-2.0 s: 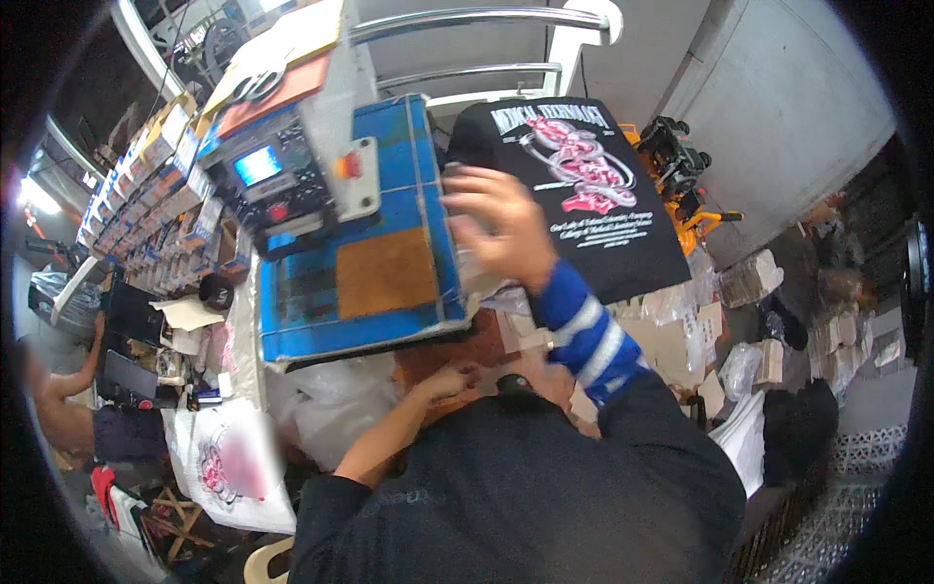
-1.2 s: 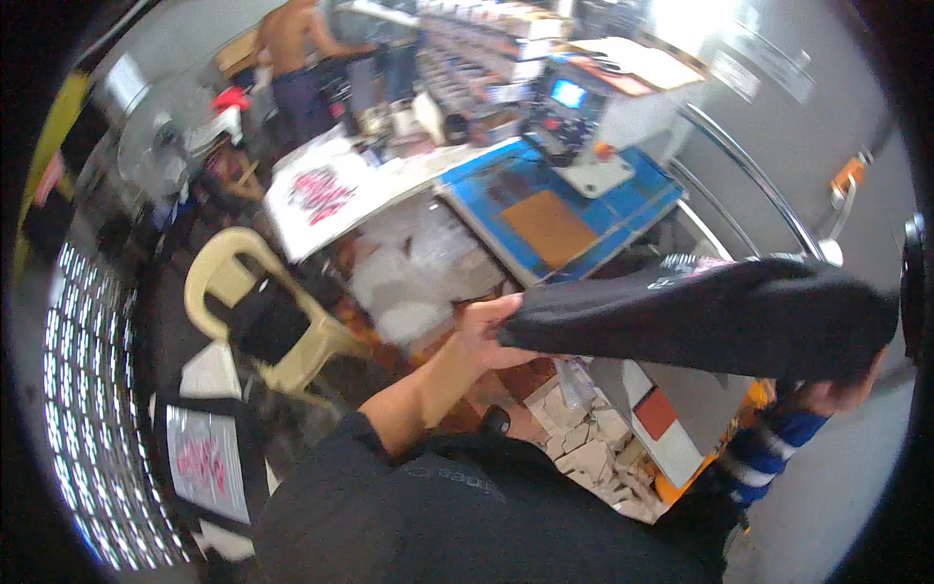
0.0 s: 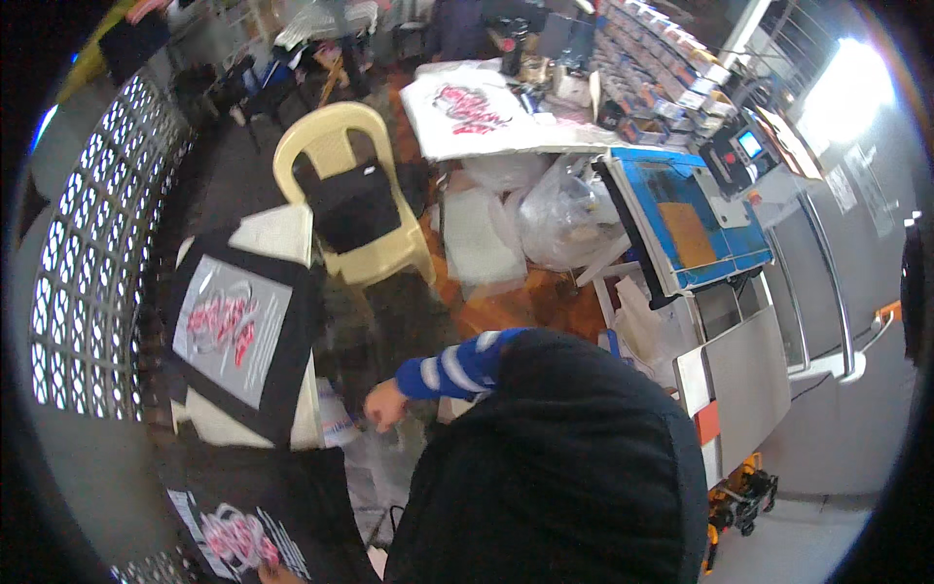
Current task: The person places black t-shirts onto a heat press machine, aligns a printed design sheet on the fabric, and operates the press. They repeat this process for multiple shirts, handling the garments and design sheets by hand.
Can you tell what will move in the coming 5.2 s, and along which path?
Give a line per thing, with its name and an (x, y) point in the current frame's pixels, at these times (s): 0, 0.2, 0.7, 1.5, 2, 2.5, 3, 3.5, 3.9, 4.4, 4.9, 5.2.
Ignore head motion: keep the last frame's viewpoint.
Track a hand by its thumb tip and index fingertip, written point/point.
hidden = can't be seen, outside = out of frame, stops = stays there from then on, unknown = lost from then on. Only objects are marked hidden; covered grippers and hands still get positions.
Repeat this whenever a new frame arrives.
black printed t-shirt: (266, 518) (241, 478) hidden hidden hidden hidden hidden hidden hidden hidden hidden hidden
roll of masking tape: hidden hidden hidden hidden (697, 93) (693, 88) (698, 64) (649, 75) (647, 75) (652, 67) (713, 110) (734, 141)
small transfer with black leaf print: hidden hidden hidden hidden hidden hidden hidden (692, 86) (686, 87) (711, 84) (705, 108) (744, 143)
stack of cardboard pieces: hidden hidden hidden hidden hidden hidden (689, 63) (689, 63) (689, 63) (689, 63) (689, 63) (693, 95)
left hand: (263, 563)/(264, 557) (327, 392)/(321, 379) (564, 201)/(566, 199) (688, 91)/(696, 92) (685, 92)/(688, 92) (689, 89)/(688, 90) (694, 61)/(688, 69) (656, 83)/(648, 85) (654, 83)/(645, 86) (658, 73)/(653, 76) (701, 94)/(706, 96) (681, 92)/(690, 94)
right hand: (386, 431)/(389, 422) (452, 326)/(448, 314) (735, 203)/(739, 199) (713, 90)/(717, 89) (719, 99)/(724, 95) (718, 97)/(723, 94) (717, 97)/(721, 96) (685, 86)/(697, 99) (693, 95)/(691, 92) (723, 84)/(722, 83) (714, 116)/(711, 123) (729, 140)/(735, 140)

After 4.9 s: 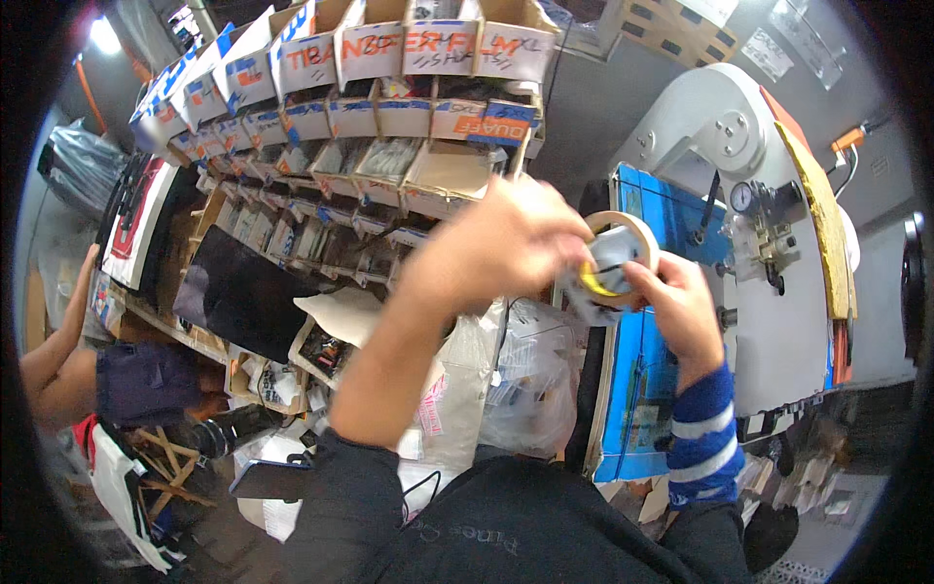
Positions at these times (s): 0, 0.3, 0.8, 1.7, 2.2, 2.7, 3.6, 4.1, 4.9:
roll of masking tape: (616, 260) (715, 327) (700, 349) (516, 274) (481, 287) (477, 270) (470, 266) (470, 278) (480, 313)
small transfer with black leaf print: (601, 277) (733, 310) (721, 326) (503, 246) (478, 264) (474, 245) (463, 240) (466, 247) (464, 276)
stack of cardboard pieces: (450, 169) (468, 176) (458, 173) (467, 182) (467, 189) (464, 174) (483, 135) (482, 144) (469, 171)
left hand: (559, 247)/(564, 225) (434, 191)/(440, 162) (426, 191)/(434, 161) (430, 186)/(436, 177) (428, 193)/(448, 179) (425, 186)/(450, 166) (448, 150)/(476, 136) (455, 147)/(475, 131) (435, 192)/(431, 182)
right hand: (625, 269)/(626, 283) (718, 353)/(732, 352) (715, 372)/(727, 360) (557, 292)/(551, 272) (505, 299)/(497, 286) (507, 288)/(508, 273) (496, 287)/(483, 273) (496, 297)/(486, 285) (508, 332)/(498, 311)

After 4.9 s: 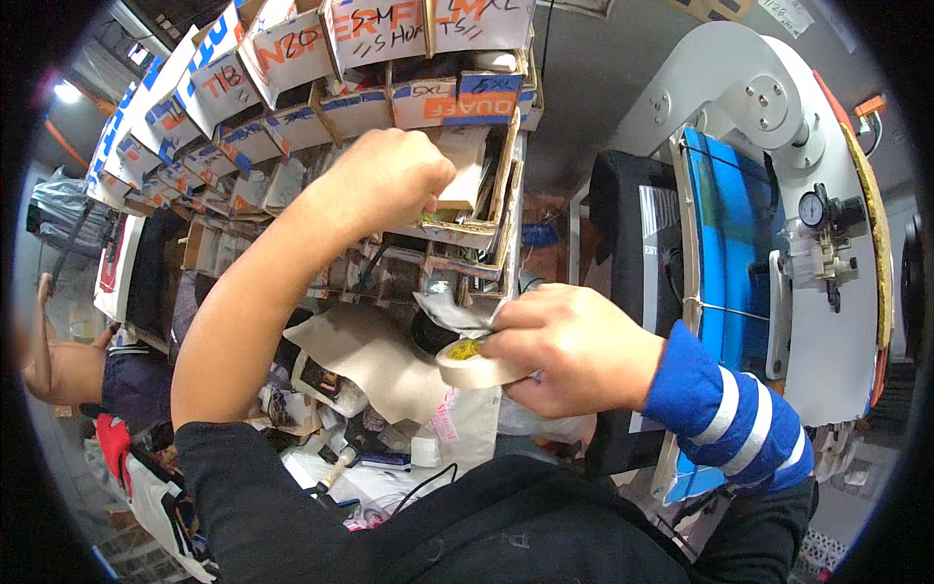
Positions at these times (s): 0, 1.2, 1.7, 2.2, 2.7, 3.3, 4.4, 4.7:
blue heat press head: (759, 292) (759, 292) (759, 292) (759, 292) (759, 292) (759, 292) (759, 292) (747, 320)
roll of masking tape: (480, 362) (565, 189) (524, 274) (534, 262) (521, 266) (543, 246) (438, 154) (427, 151)
small transfer with black leaf print: (460, 311) (449, 167) hidden hidden hidden hidden hidden hidden
stack of cardboard pieces: (458, 168) (446, 193) (459, 154) (452, 180) hidden hidden hidden hidden
left hand: (421, 197)/(415, 186) (410, 150)/(400, 146) (424, 190)/(466, 184) (426, 184)/(450, 178) (439, 172)/(456, 163) (422, 198)/(456, 191) (464, 219)/(476, 177) (446, 214)/(460, 160)
right hand: (516, 374)/(503, 352) (575, 165)/(569, 192) (543, 276)/(535, 255) (533, 238)/(518, 224) (492, 236)/(489, 228) (545, 216)/(520, 210) (770, 433)/(774, 428) (776, 422)/(786, 420)

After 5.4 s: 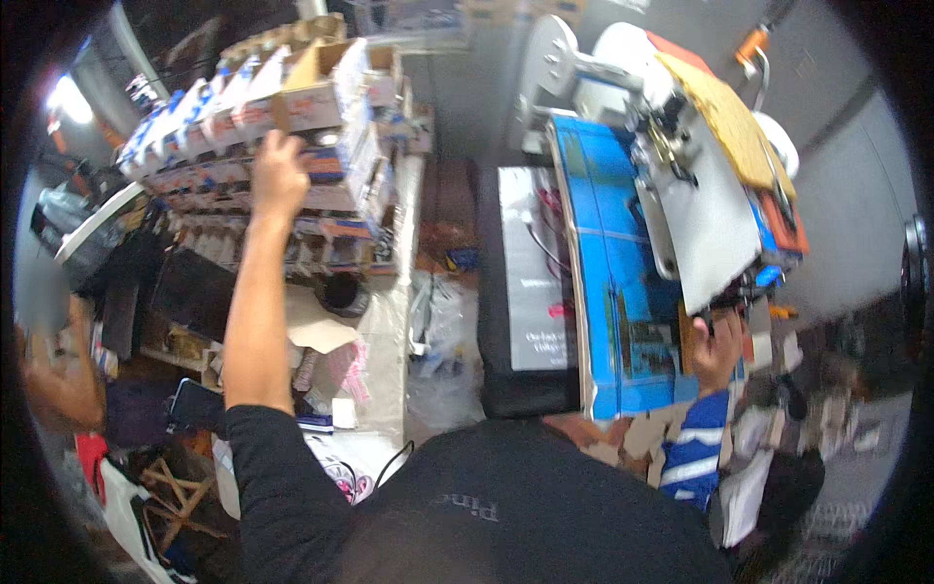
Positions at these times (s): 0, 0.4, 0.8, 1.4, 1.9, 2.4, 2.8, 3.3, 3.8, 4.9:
blue heat press head: (649, 255) (685, 268) (718, 262) (691, 258) (644, 232) hidden hidden hidden hidden hidden
left hand: (309, 154)/(301, 145) (430, 286)/(425, 278) (482, 339)/(467, 319) (489, 447)/(483, 442) outside outside outside outside outside outside
right hand: (697, 321)/(711, 308) (729, 312)/(739, 309) (753, 297)/(759, 302) (733, 313)/(741, 306) (682, 277)/(698, 247) outside outside outside outside outside

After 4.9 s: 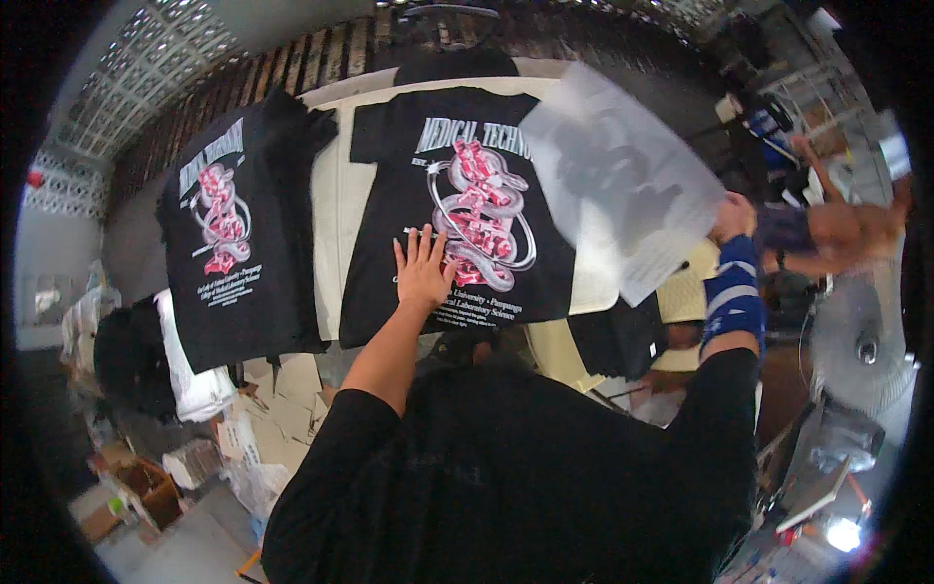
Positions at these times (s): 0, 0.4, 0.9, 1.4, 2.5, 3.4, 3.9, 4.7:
black printed t-shirt: (464, 216) (464, 216) (464, 216) (464, 216) (465, 220) outside (303, 573) outside
large translucent transfer film: (620, 178) (670, 377) (527, 529) (551, 504) (571, 449) hidden hidden hidden
left hand: (453, 262)/(441, 232) (451, 260)/(438, 231) (443, 236)/(432, 207) (448, 257)/(428, 224) (409, 135)/(409, 131) outside (363, 572)/outside outside
right hand: (722, 197)/(723, 193) (662, 471)/(660, 468) (431, 520)/(443, 522) (455, 516)/(459, 516) (463, 431)/(469, 430) outside (320, 569)/(326, 572) (259, 576)/(264, 582)

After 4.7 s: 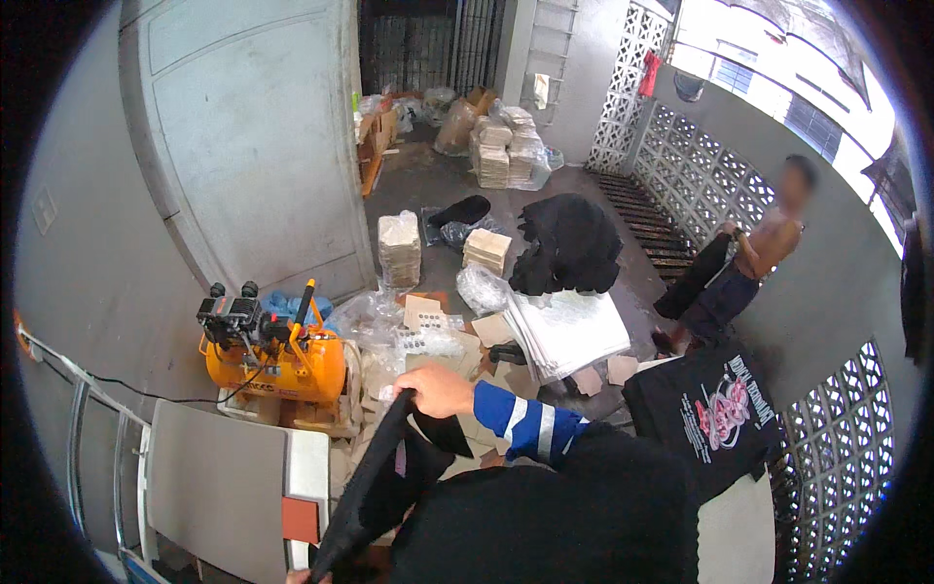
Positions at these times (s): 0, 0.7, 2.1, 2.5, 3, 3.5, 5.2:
black printed t-shirt: (382, 474) (229, 510) (256, 501) stops
small strip of transfer film: hidden (222, 463) (179, 440) (180, 441) hidden hidden hidden
right hand: (417, 397)/(397, 394) (179, 305)/(191, 294) (186, 469)/(180, 472) (185, 475)/(179, 472) (278, 359)/(279, 351) (504, 449)/(506, 445) (170, 408)/(170, 368)

